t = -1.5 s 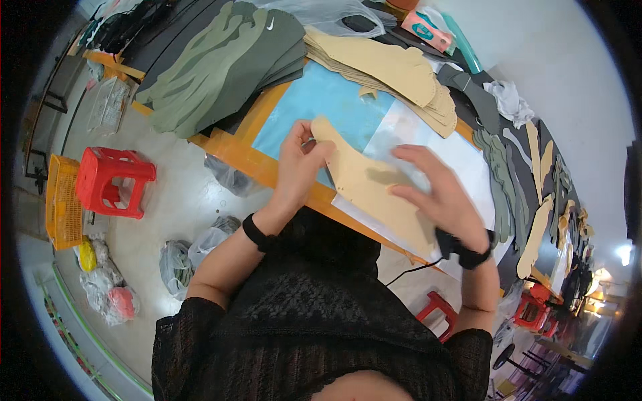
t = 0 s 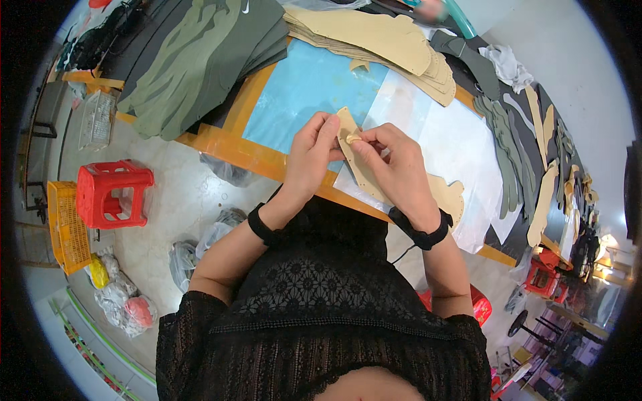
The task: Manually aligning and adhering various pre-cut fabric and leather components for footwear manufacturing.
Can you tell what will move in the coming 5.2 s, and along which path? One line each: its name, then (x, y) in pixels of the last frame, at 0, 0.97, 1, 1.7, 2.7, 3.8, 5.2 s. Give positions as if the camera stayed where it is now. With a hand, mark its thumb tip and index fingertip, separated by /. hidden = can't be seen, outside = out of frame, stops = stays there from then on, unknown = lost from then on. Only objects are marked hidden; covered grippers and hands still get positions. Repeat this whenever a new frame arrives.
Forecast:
small tan paper scrap: hidden hidden hidden hidden (365, 164) (391, 143) (394, 158)
left hand: (331, 116)/(344, 124) (338, 124)/(345, 129) (338, 125)/(344, 130) (346, 132)/(347, 131) (359, 165)/(373, 146) (256, 143)/(258, 135) (246, 136)/(236, 109)
right hand: (355, 146)/(361, 140) (364, 138)/(356, 134) (363, 138)/(356, 134) (364, 133)/(364, 132) (359, 169)/(367, 147) (391, 145)/(380, 145) (387, 159)/(376, 151)

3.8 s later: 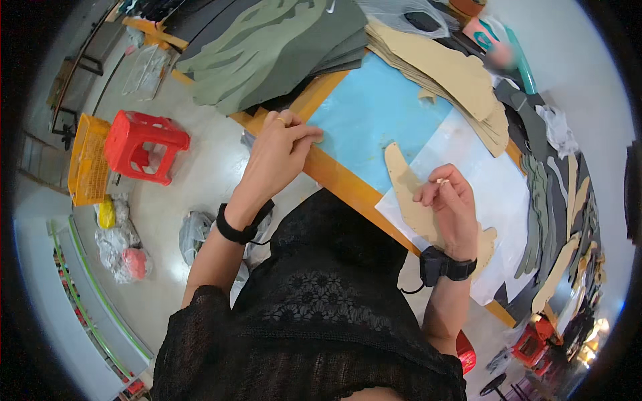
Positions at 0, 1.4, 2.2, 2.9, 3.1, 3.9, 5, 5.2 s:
small tan paper scrap: (441, 181) (441, 196) (422, 194) (424, 190) (422, 191) (454, 186) hidden hidden
left hand: (312, 142)/(316, 135) (303, 132)/(301, 103) (280, 147)/(286, 124) (281, 159)/(282, 151) (281, 169)/(286, 154) (401, 170)/(402, 137) (390, 144)/(400, 129) (398, 149)/(404, 154)
right hand: (441, 183)/(430, 180) (434, 196)/(425, 184) (419, 191)/(416, 182) (423, 190)/(418, 183) (420, 192)/(416, 184) (460, 186)/(439, 171) (402, 187)/(412, 174) (402, 185)/(412, 172)

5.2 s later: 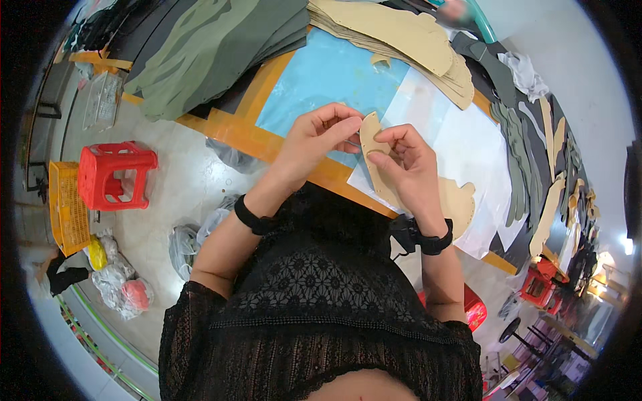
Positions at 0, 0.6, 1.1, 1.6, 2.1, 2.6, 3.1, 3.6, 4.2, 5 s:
tan paper-backed shoe panel: (405, 192) (431, 197) stops
left hand: (357, 119)/(365, 123) (357, 122)/(362, 127) (356, 124)/(358, 127) (354, 127)/(356, 129) (357, 129)/(356, 130) (355, 129)/(356, 130) (359, 133)/(359, 131) (364, 137)/(361, 132) (367, 129)/(364, 134) (363, 135)/(361, 133)

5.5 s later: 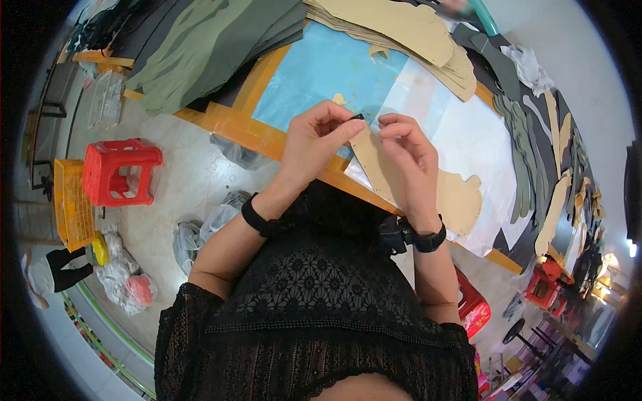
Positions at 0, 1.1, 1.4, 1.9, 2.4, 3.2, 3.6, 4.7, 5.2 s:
tan paper-backed shoe panel: (401, 180) (433, 185) (433, 186) (435, 186) (409, 186) stops
left hand: (359, 124)/(354, 122) (355, 126)/(350, 124) (353, 131)/(351, 124) (343, 118)/(344, 124) (346, 120)/(344, 126) (313, 91)/(313, 77) (354, 200)/(369, 178) (348, 197)/(360, 177) (353, 179)/(358, 167)
right hand: (382, 145)/(384, 137) (365, 130)/(364, 120) (360, 132)/(362, 125) (361, 152)/(365, 147) (398, 189)/(403, 183) (405, 189)/(398, 182) (409, 201)/(397, 184) (386, 202)/(393, 169) (528, 171)/(534, 158)

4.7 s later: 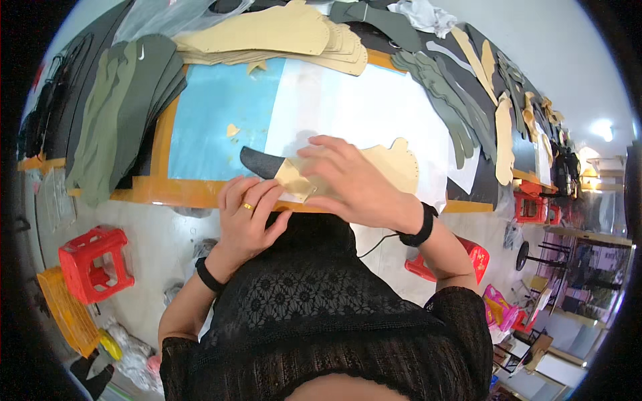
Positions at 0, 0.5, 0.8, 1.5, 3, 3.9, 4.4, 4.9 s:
wavy olive green strip: hidden (452, 92) (453, 94) (490, 62) (345, 192) (352, 161) (344, 161) (342, 171)
left hand: (280, 212)/(280, 191) (278, 194)/(274, 182) (280, 192)/(277, 184) (285, 190)/(278, 173) (279, 165)/(270, 142) (252, 174)/(250, 138) (254, 176)/(255, 144) (252, 181)/(255, 148)
right hand: (312, 204)/(304, 172) (459, 110)/(461, 96) (460, 111)/(462, 96) (531, 80)/(526, 70) (313, 204)/(312, 182) (313, 186)/(313, 163) (305, 189)/(307, 163) (303, 191)/(305, 168)

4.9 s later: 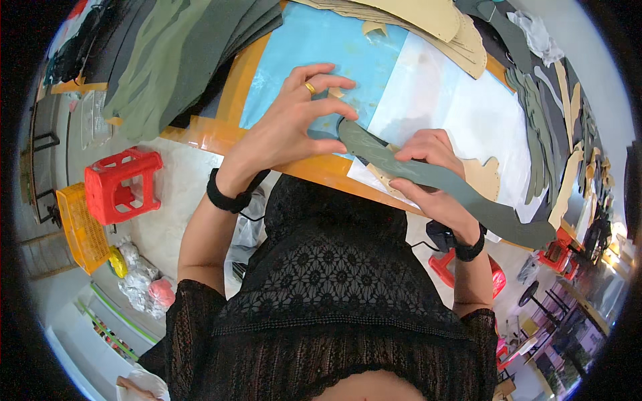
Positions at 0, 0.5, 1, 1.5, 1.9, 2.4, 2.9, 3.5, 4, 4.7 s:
wavy olive green strip: (439, 177) (425, 185) (433, 179) (434, 174) (436, 171) stops
right hand: (392, 183)/(404, 161) (390, 183)/(399, 160) (392, 180)/(396, 156) (394, 176)/(398, 153) (395, 175)/(400, 154) (395, 176)/(399, 154) (394, 175)/(399, 153) stops

